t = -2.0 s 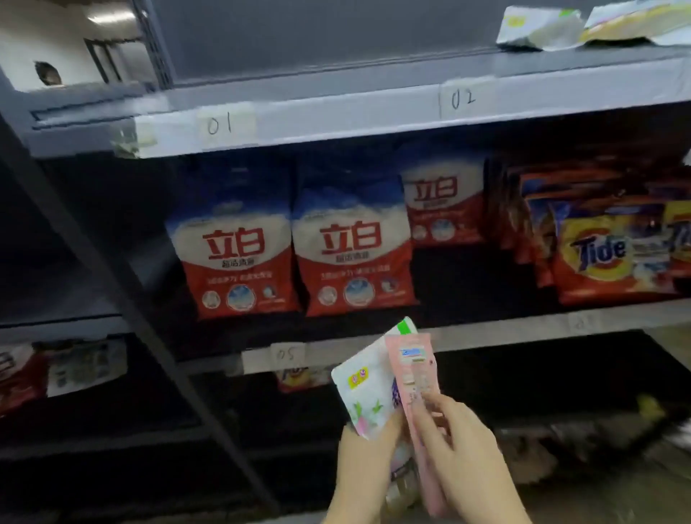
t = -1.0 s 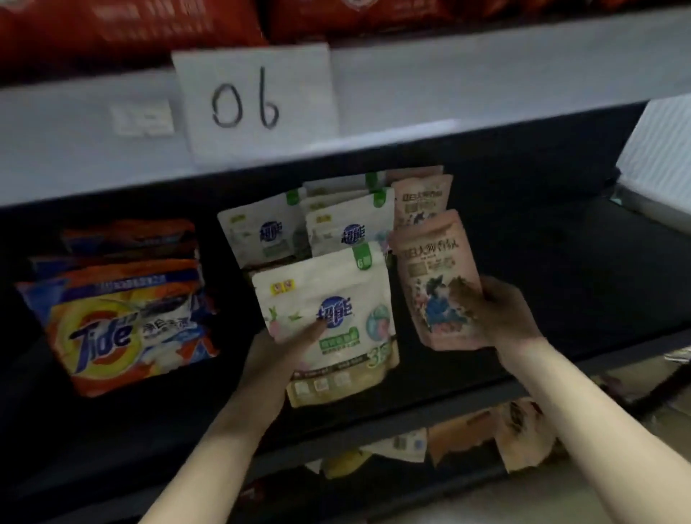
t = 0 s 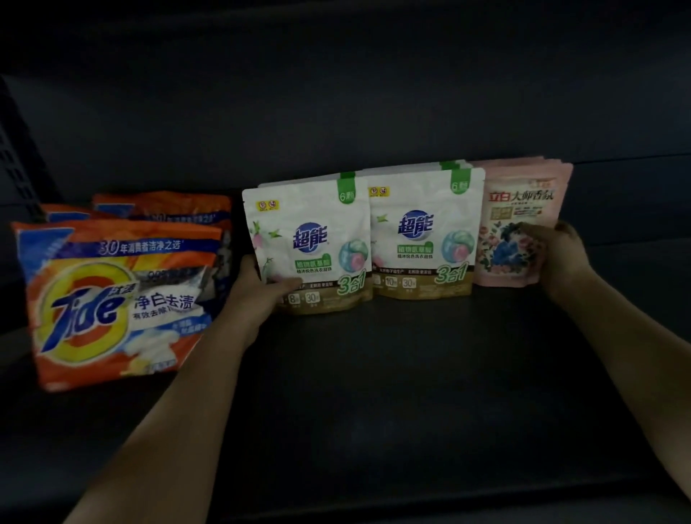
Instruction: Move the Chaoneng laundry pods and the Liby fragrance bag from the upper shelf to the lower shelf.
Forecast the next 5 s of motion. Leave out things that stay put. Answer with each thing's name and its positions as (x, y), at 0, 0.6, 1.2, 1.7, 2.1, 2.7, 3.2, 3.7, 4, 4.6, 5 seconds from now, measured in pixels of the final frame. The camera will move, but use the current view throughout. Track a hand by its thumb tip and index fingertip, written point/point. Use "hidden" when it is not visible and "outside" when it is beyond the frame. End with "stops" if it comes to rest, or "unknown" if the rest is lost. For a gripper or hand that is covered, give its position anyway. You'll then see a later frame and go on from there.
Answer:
pink Liby fragrance bag: (518, 227) (521, 227) (511, 214) stops
left hand: (302, 281)/(273, 251) (303, 295)/(286, 283) (566, 374)/(552, 353) unknown
right hand: (516, 224)/(529, 214) (511, 258)/(555, 262) (603, 345)/(609, 299) unknown

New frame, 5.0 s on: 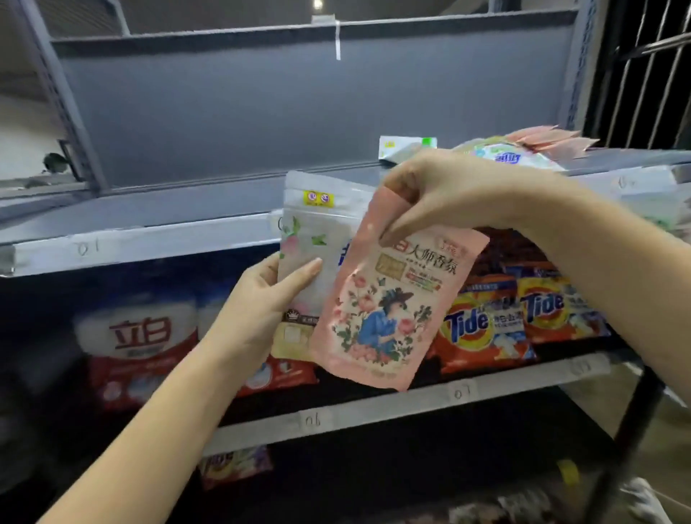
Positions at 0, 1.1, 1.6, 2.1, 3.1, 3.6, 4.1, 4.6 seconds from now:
white Chaoneng laundry pod pouch: (311, 259) (332, 489) (329, 457) (292, 406) (317, 443) hidden hidden hidden
pink Liby fragrance bag: (394, 292) (369, 506) (410, 443) (398, 397) (395, 419) stops
white Chaoneng laundry pod pouch: (513, 158) (513, 158) (513, 158) (513, 158) (513, 158) (513, 158) (513, 158) (481, 164)
left hand: (323, 263)/(334, 254) (347, 497)/(359, 502) (317, 452)/(319, 451) (284, 418)/(290, 412) outside (491, 288)/(489, 276) (432, 130)/(420, 141) (401, 137)/(382, 144)
right hand: (379, 244)/(377, 231) outside (419, 453)/(419, 448) (402, 408)/(405, 398) (475, 520)/(467, 494) (571, 249)/(565, 227) (535, 150)/(535, 143) (493, 164)/(510, 161)

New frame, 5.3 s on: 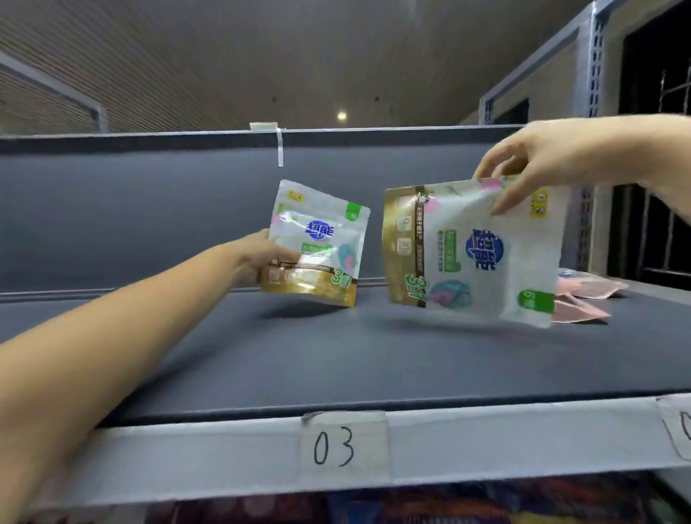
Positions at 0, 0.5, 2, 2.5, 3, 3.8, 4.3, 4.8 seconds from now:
white Chaoneng laundry pod pouch: (315, 244) (195, 267) outside outside outside outside outside hidden
white Chaoneng laundry pod pouch: (475, 251) (294, 257) hidden outside outside outside outside hidden
left hand: (301, 265)/(315, 250) (188, 251)/(211, 261) outside outside outside outside outside outside
right hand: (490, 218)/(471, 194) (240, 206)/(227, 187) unknown

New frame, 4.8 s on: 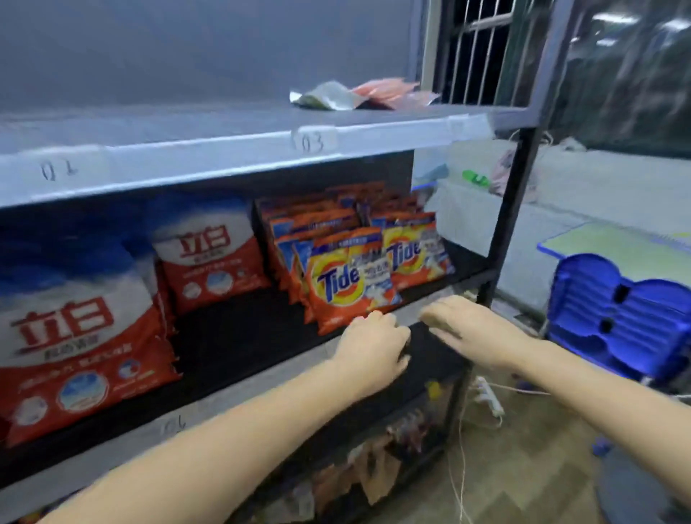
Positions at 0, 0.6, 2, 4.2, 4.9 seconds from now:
white Chaoneng laundry pod pouch: (327, 97) (327, 97) (253, 20) (180, 427) (190, 440)
pink Liby fragrance bag: hidden hidden (357, 41) (282, 372) (280, 384)
left hand: (412, 346)/(405, 330) (334, 63)/(316, 80) (245, 34)/(248, 20) (171, 437)/(163, 432) (176, 461)/(170, 459)
right hand: (426, 327)/(411, 311) (432, 62)/(437, 80) (363, 3)/outside (283, 354)/(286, 345) (282, 422)/(282, 418)

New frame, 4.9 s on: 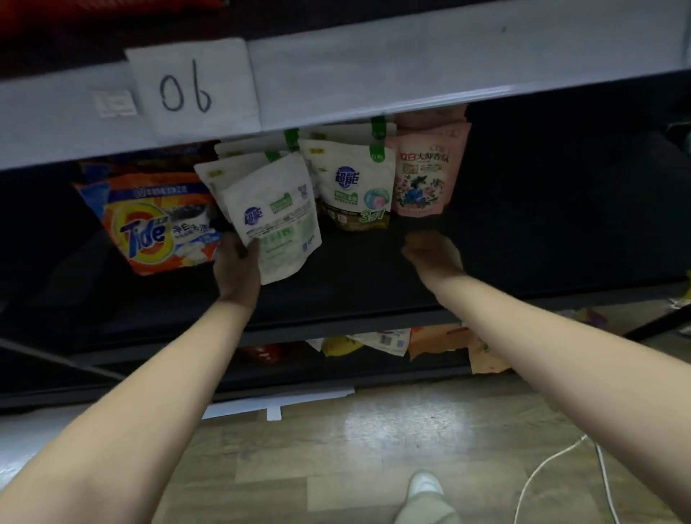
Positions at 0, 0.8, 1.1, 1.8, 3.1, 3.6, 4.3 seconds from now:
white Chaoneng laundry pod pouch: (272, 218) (301, 225) (258, 215) (255, 220) stops
left hand: (253, 238)/(248, 235) (261, 224)/(260, 217) (221, 208)/(230, 202) (314, 288)/(312, 284) unknown
right hand: (406, 242)/(405, 239) (345, 220)/(336, 215) (324, 214)/(317, 219) (419, 314)/(412, 296) unknown

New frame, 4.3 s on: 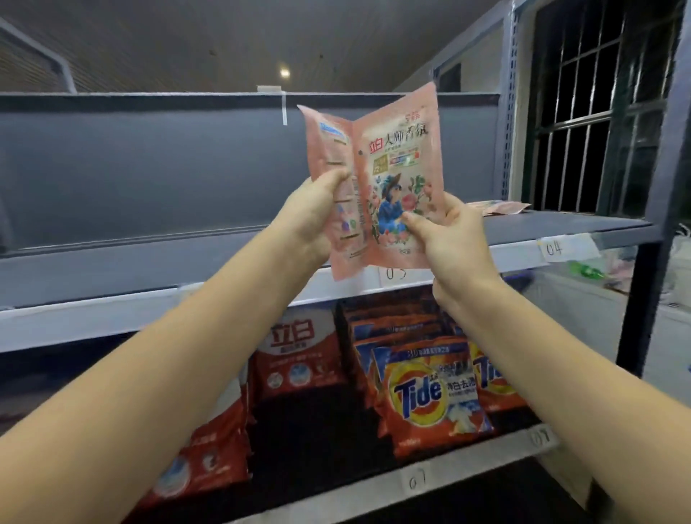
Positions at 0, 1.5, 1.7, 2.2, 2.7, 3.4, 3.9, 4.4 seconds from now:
pink Liby fragrance bag: (337, 194) outside (354, 509) (346, 475) (348, 473) hidden hidden hidden
pink Liby fragrance bag: (401, 182) outside outside (365, 509) (359, 506) outside stops
left hand: (346, 172)/(357, 176) outside (349, 510)/(345, 502) (350, 507)/(350, 497) outside outside (505, 232)/(493, 235) (450, 202)/(439, 209)
right hand: (402, 213)/(402, 193) outside outside outside/(371, 514) outside/(368, 521) outside/(530, 520) (578, 229)/(573, 230) (515, 189)/(527, 198)

